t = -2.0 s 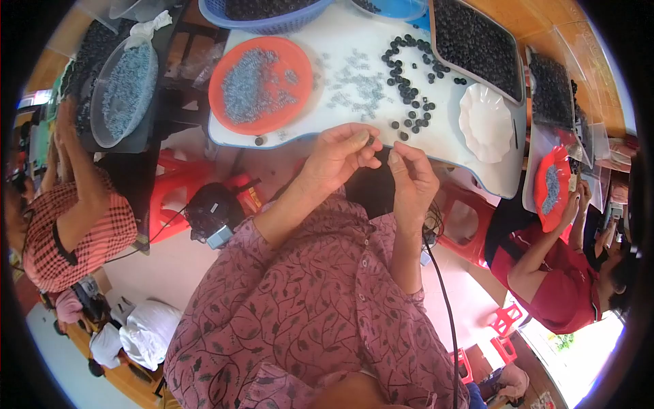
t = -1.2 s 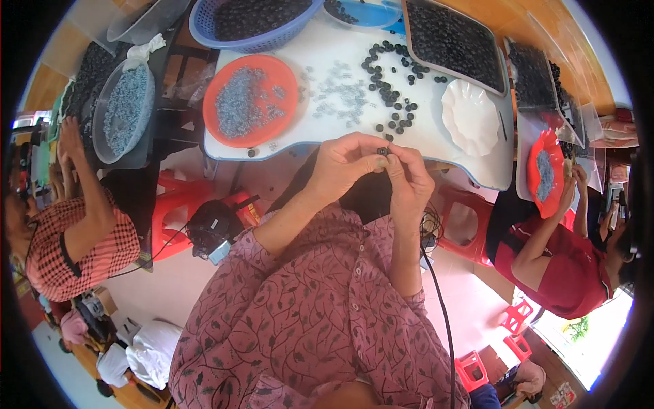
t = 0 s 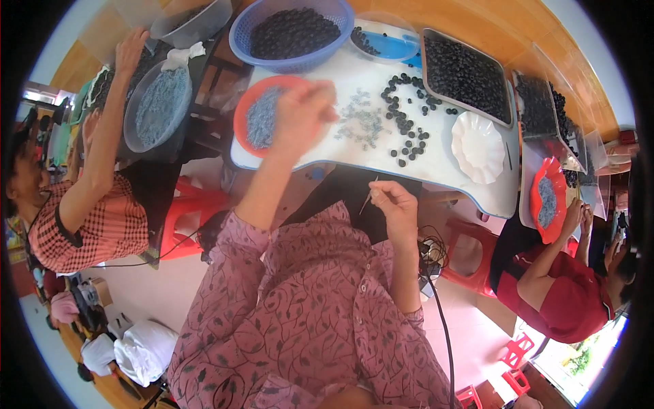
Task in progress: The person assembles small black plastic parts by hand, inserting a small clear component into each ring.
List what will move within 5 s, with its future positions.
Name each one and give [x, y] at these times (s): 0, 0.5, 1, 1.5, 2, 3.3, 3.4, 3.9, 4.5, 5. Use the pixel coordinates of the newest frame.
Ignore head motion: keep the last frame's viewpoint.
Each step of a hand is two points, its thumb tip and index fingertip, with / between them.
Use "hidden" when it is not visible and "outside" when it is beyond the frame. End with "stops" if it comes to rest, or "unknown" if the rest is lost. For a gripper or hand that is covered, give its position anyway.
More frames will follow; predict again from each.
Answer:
thin pick tool: [369, 195] [373, 190] [375, 189] [379, 184] [379, 187] hidden hidden hidden hidden hidden
small black plastic ring: [402, 163] [402, 163] [402, 163] [402, 163] [402, 163] [396, 177] [393, 183] [385, 187] [385, 187] hidden
left hand: [333, 94]/[336, 88] [296, 48]/[298, 47] [393, 131]/[394, 131] [416, 127]/[417, 127] [415, 134]/[413, 130] [389, 181]/[394, 172] [386, 186]/[390, 178] [381, 191]/[384, 181] [380, 191]/[375, 183] [379, 192]/[377, 184]
right hand: [375, 190]/[373, 185] [372, 194]/[371, 188] [372, 189]/[370, 186] [373, 188]/[371, 184] [386, 186]/[386, 179] [398, 181]/[399, 176] [396, 186]/[395, 182] [390, 187]/[386, 180] stops

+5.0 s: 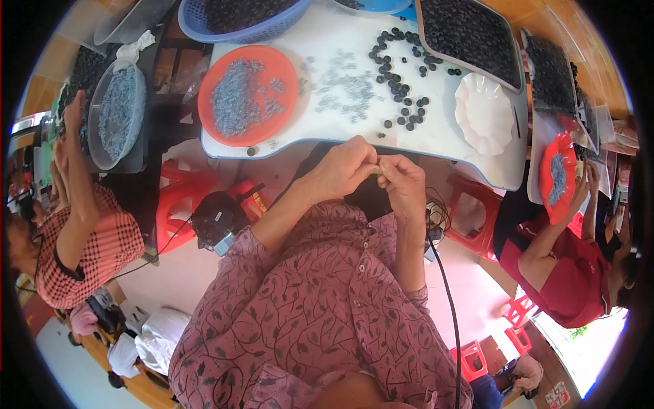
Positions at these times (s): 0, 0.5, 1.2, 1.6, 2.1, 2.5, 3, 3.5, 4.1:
left hand: [372, 167]/[369, 159] [373, 163]/[369, 158] [370, 154]/[368, 152] [362, 141]/[365, 144] [359, 144]/[366, 142] [359, 144]/[370, 139] [367, 156]/[372, 142] [380, 144]/[382, 132] [391, 147]/[394, 133]
right hand: [385, 161]/[379, 159] [386, 155]/[378, 156] [385, 154]/[378, 154] [386, 152]/[389, 146] [390, 146]/[398, 136] [393, 152]/[399, 141] [375, 164]/[375, 154] [398, 160]/[401, 156] [402, 160]/[404, 155]

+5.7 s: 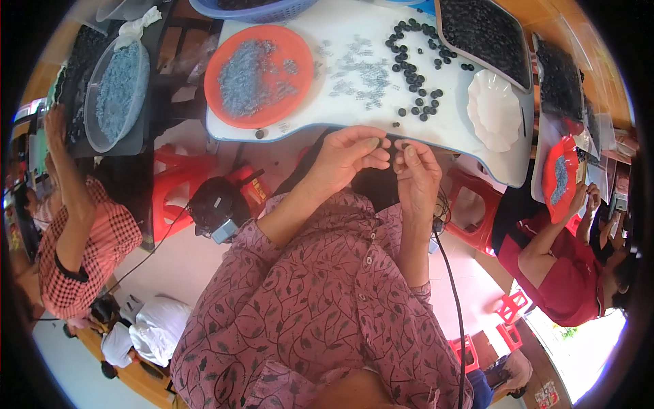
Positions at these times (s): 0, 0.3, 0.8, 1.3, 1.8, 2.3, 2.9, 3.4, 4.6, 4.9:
small black plastic ring: [385, 143] [376, 141] [370, 138] [359, 131] [354, 132] [362, 141] [362, 142] [364, 144] [359, 143] [357, 141]
left hand: [370, 139]/[383, 132] [366, 137]/[376, 131] [359, 134]/[371, 129] [350, 129]/[361, 121] [344, 129]/[355, 122] [353, 138]/[363, 133] [355, 137]/[363, 133] [355, 138]/[364, 134] [351, 138]/[361, 133] [349, 137]/[358, 133]
right hand: [412, 148]/[408, 140] [410, 148]/[405, 139] [406, 146]/[403, 135] [381, 123]/[383, 117] [375, 114]/[380, 111] [387, 127]/[390, 118] [379, 124]/[380, 115] [379, 124]/[381, 115] [365, 106]/[368, 101] [366, 106]/[368, 102]

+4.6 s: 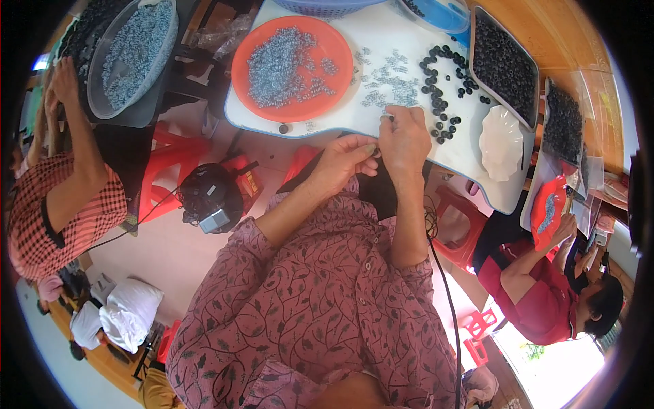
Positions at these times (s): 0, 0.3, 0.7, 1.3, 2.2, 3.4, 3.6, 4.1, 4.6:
small black plastic ring: [376, 152] [375, 151] [376, 148] [398, 146] [404, 148] [404, 149] [402, 149] [407, 155] [413, 163]
left hand: [370, 147]/[379, 143] [368, 146]/[377, 143] [368, 143]/[378, 140] [391, 142]/[400, 141] [393, 143]/[407, 138] [394, 146]/[407, 140] [393, 145]/[405, 139] [397, 150]/[408, 143] [407, 161]/[416, 155]
right hand: [389, 119]/[392, 114] [390, 118]/[392, 115] [389, 122]/[392, 119] [402, 147]/[405, 141] [415, 158]/[419, 151] [410, 161]/[421, 145] [412, 163]/[424, 147] [421, 167]/[429, 150] [423, 167]/[426, 161]

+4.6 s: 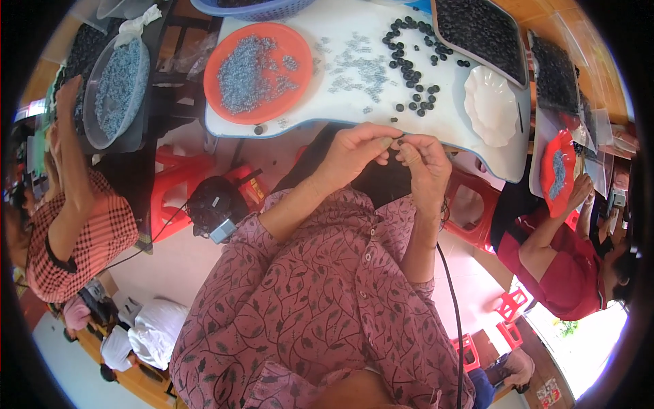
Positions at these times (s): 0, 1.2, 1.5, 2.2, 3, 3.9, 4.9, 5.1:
small black plastic ring: [393, 142] [393, 144] [387, 142] [375, 138] [393, 143] [384, 162] [381, 167] [381, 170]
left hand: [387, 141]/[396, 134] [384, 139]/[394, 141] [378, 133]/[393, 138] [354, 111]/[390, 121] [383, 136]/[397, 127] [378, 161]/[385, 154] [372, 168]/[383, 155] [374, 171]/[385, 159]
right hand: [405, 145]/[407, 138] [397, 149]/[399, 138] [403, 146]/[405, 140] [408, 147]/[412, 140] [392, 150]/[398, 136] [388, 168]/[390, 157] [385, 173]/[387, 168] [387, 173]/[390, 168]

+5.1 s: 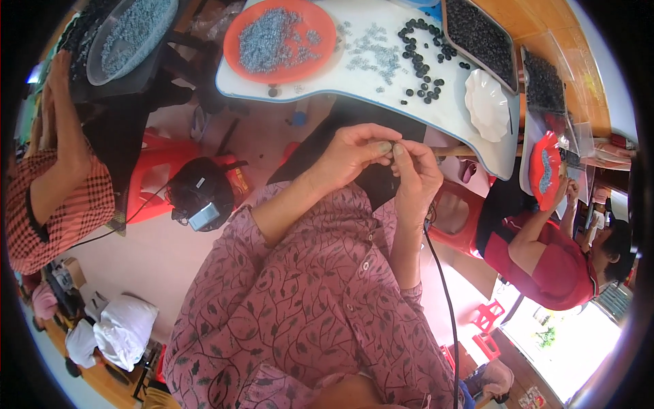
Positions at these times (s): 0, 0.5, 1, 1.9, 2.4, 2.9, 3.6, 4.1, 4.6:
small black plastic cap: hidden [402, 147] [400, 146] [398, 143] [397, 142] [397, 143] [393, 144] [387, 144] hidden
left hand: [386, 145]/[396, 135] [377, 136]/[389, 127] [378, 138]/[389, 133] [382, 139]/[390, 138] [376, 132]/[390, 129] [377, 138]/[389, 132] [377, 138]/[387, 132] stops
right hand: [398, 147]/[401, 143] [403, 150]/[405, 137] [401, 150]/[403, 140] [390, 151]/[395, 137] [400, 148]/[401, 139] [398, 147]/[400, 138] [393, 148]/[395, 139] [388, 150]/[391, 140] [381, 150]/[386, 142]

